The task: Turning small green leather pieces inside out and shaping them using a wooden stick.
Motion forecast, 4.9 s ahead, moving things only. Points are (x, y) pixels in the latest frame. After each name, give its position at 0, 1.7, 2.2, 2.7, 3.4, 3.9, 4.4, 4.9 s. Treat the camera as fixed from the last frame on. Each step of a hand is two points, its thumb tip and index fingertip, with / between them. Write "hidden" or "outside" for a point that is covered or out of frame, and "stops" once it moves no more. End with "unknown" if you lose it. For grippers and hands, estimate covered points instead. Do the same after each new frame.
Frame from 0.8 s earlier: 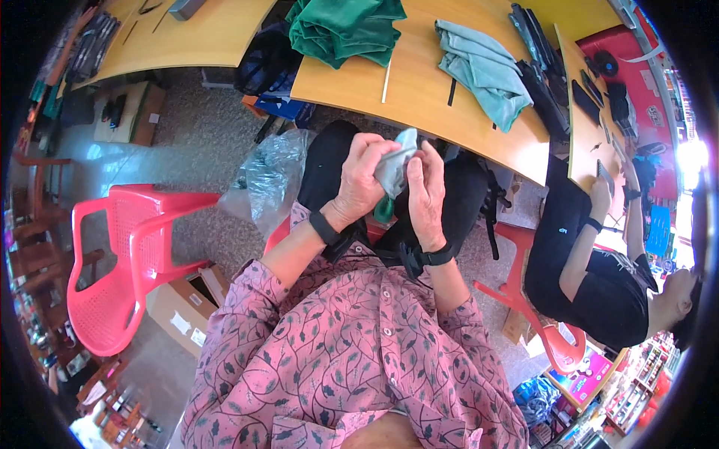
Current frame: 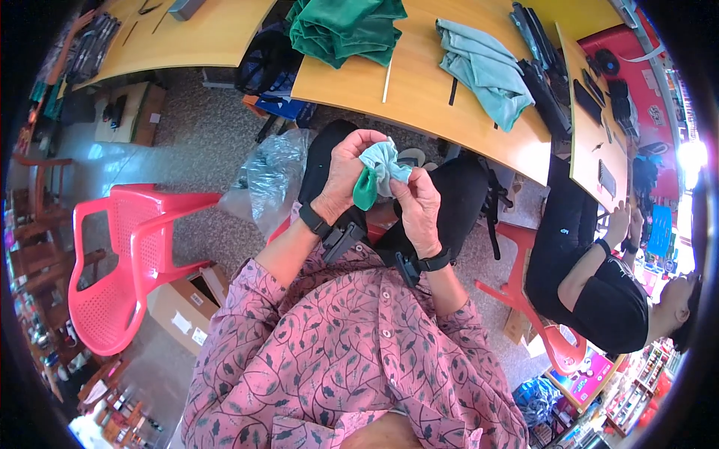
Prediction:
small green fabric pouch: (379, 172) (399, 157) (403, 167) (408, 206) (388, 158) (387, 161) (388, 162) (391, 167)
left hand: (385, 148)/(385, 138) (394, 171)/(393, 166) (391, 168)/(397, 162) (410, 219)/(407, 226) (410, 173)/(410, 203) (418, 194)/(401, 217) (421, 204)/(417, 204) (424, 211)/(423, 198)
right hand: (393, 181)/(397, 180) (418, 157)/(413, 157) (419, 158)/(414, 159) (400, 166)/(396, 166) (430, 173)/(420, 177) (427, 177)/(422, 176) (425, 174)/(425, 170) (424, 175)/(426, 168)

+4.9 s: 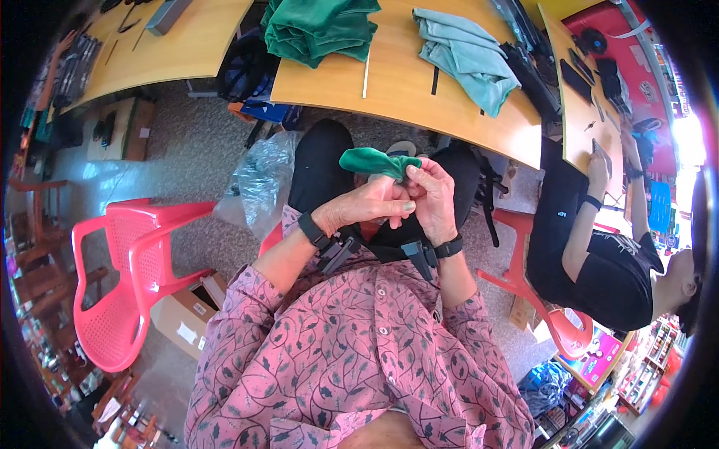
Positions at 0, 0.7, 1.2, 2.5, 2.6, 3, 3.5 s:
small green fabric pouch: (379, 163) (408, 181) (408, 177) (401, 167) (404, 168) (412, 166) (382, 159)
left hand: (414, 205)/(413, 191) (390, 172)/(391, 167) (392, 170)/(386, 169) (383, 171)/(380, 155) (384, 171)/(381, 156) (369, 134)/(385, 158) (372, 147)/(369, 130)
right hand: (412, 168)/(414, 161) (432, 172)/(429, 158) (430, 168)/(427, 157) (427, 168)/(421, 167) (437, 163)/(429, 165) (445, 161)/(440, 162) (410, 190)/(414, 179)

